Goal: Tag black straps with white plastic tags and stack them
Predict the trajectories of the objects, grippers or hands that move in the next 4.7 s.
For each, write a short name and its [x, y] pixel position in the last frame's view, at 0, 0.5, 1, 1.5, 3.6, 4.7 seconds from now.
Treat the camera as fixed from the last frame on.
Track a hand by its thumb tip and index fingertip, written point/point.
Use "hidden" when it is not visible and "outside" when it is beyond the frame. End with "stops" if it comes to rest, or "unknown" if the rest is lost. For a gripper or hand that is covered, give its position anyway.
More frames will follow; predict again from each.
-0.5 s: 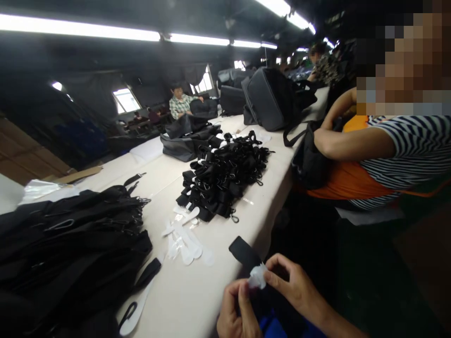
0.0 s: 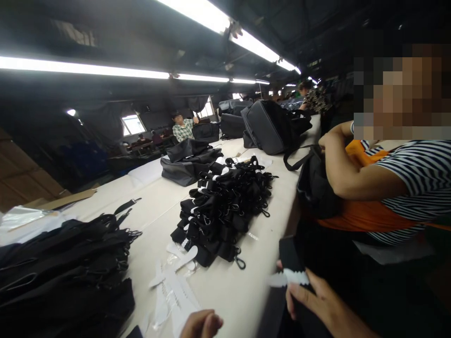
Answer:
black strap: [294, 274] [226, 170] hidden hidden hidden hidden
white plastic tag: [290, 278] [224, 165] hidden hidden hidden hidden
black strap: hidden hidden hidden hidden outside [319, 310]
right hand: [291, 264]/[282, 269] [220, 162]/[231, 166] [107, 258]/[102, 253] outside unknown

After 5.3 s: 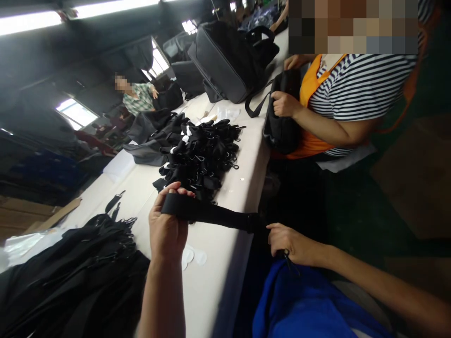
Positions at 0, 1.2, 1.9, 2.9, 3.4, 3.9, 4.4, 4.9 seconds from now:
black strap: [222, 217] [207, 237] [196, 235] [201, 249] [215, 238] [210, 260] [239, 306] [220, 270]
left hand: [180, 188]/[181, 184] [193, 215]/[193, 204] [153, 219]/[146, 213] [223, 278]/[218, 265] [234, 254]/[213, 223] [216, 267]/[233, 263] [228, 317]/[279, 299] [218, 291]/[234, 270]
right hand: [276, 251]/[275, 263] [230, 252]/[228, 254] [241, 245]/[240, 249] [194, 262]/[188, 253] [201, 225]/[201, 214] [207, 246]/[211, 222] outside/[212, 323] [202, 260]/[202, 251]

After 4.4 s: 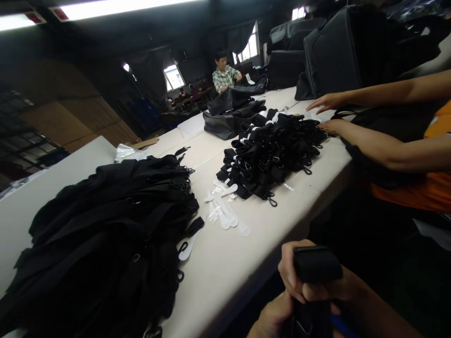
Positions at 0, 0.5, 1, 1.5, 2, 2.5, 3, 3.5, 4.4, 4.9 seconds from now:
black strap: [315, 291] [287, 249] [211, 213] [189, 213] [194, 220] [211, 231] [224, 235] [232, 239] [230, 248] [230, 248]
white plastic tag: [235, 218] [235, 218] [235, 218] [236, 215] [223, 194] [220, 226] [229, 236] [236, 240] [233, 231] [228, 228]
left hand: [292, 291]/[350, 319] [281, 264]/[290, 259] [207, 218]/[213, 217] [187, 217]/[188, 210] [192, 221]/[200, 217] [206, 226]/[215, 224] [222, 231]/[227, 218] [233, 237]/[236, 226] [229, 232]/[235, 233] [224, 226]/[226, 232]
right hand: [305, 297]/[291, 284] [279, 230]/[275, 223] [247, 194]/[242, 194] [229, 212]/[230, 208] [229, 190]/[234, 193] [218, 223]/[224, 225] [232, 250]/[234, 230] [246, 241]/[237, 242] [233, 229]/[231, 229] [228, 230]/[230, 231]

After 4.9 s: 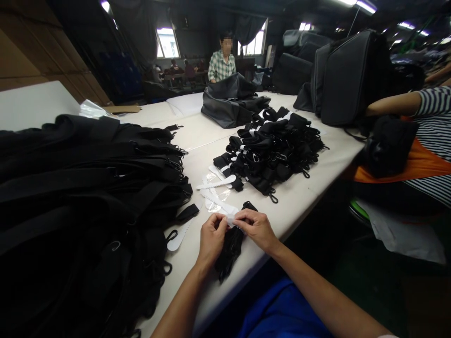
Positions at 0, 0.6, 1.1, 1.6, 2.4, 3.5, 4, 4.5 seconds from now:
black strap: [233, 240] [234, 248] [239, 242] [233, 244] [230, 242] [289, 133] hidden hidden
white plastic tag: [232, 219] [229, 219] [233, 221] [234, 224] [229, 226] [292, 125] hidden hidden
left hand: [227, 217]/[228, 224] [227, 222]/[229, 225] [231, 228]/[236, 225] [232, 219]/[230, 222] [226, 220]/[226, 230] unknown
right hand: [233, 221]/[233, 223] [230, 218]/[234, 218] [234, 221]/[232, 222] [232, 221]/[233, 222] [234, 225]/[239, 239] [293, 131]/[295, 126] unknown

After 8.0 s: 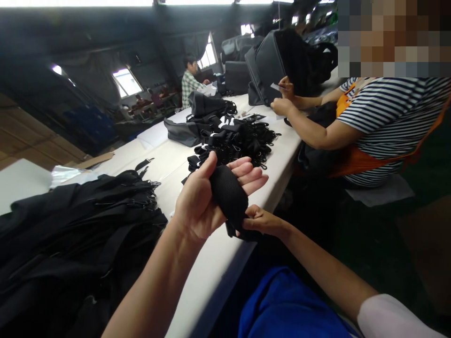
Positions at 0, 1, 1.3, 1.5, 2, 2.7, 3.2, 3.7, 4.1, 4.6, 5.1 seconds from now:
black strap: [231, 199] [215, 215] [214, 210] [216, 210] [215, 209] [253, 233] [253, 232] [247, 243] [246, 236] [258, 234] [248, 234]
left hand: [212, 152]/[241, 154] [185, 182]/[184, 168] [191, 177]/[195, 166] [199, 180]/[203, 168] [206, 192]/[204, 175] [248, 258]/[241, 241] [253, 248]/[247, 229] [264, 260]/[261, 254] [249, 256]/[248, 236] [245, 257]/[245, 235] [251, 249]/[251, 234]
right hand: [243, 223]/[237, 232] [240, 226]/[232, 245] [237, 234]/[232, 218] [236, 240]/[231, 230] [233, 251]/[235, 246] [255, 206]/[249, 198] [256, 220]/[242, 212] [235, 217]/[228, 212] [239, 211]/[236, 207] [269, 209]/[247, 216] [253, 216]/[239, 218]

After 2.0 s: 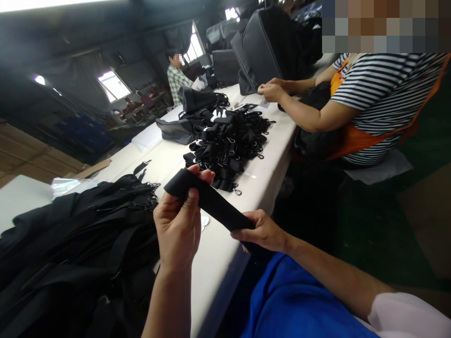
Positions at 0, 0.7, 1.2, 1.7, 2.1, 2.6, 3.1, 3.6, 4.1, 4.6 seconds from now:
black strap: [211, 202] [253, 222] [253, 220] [247, 231] [247, 226] [258, 222] [250, 223] [259, 209] [162, 218] [123, 234]
left hand: [199, 186]/[194, 168] [251, 246]/[243, 231] [255, 236]/[247, 218] [265, 246]/[263, 240] [252, 244]/[250, 225] [249, 246]/[246, 224] [253, 237]/[252, 223] [256, 222]/[260, 209] [160, 225]/[168, 222] [128, 237]/[132, 232]
right hand: [234, 240]/[237, 236] [253, 195]/[246, 188] [254, 208]/[239, 202] [233, 207]/[226, 203] [237, 202]/[235, 198] [266, 197]/[246, 206] [253, 206]/[239, 209] [255, 200]/[254, 212] [209, 213]/[209, 209] [144, 259]/[151, 258]

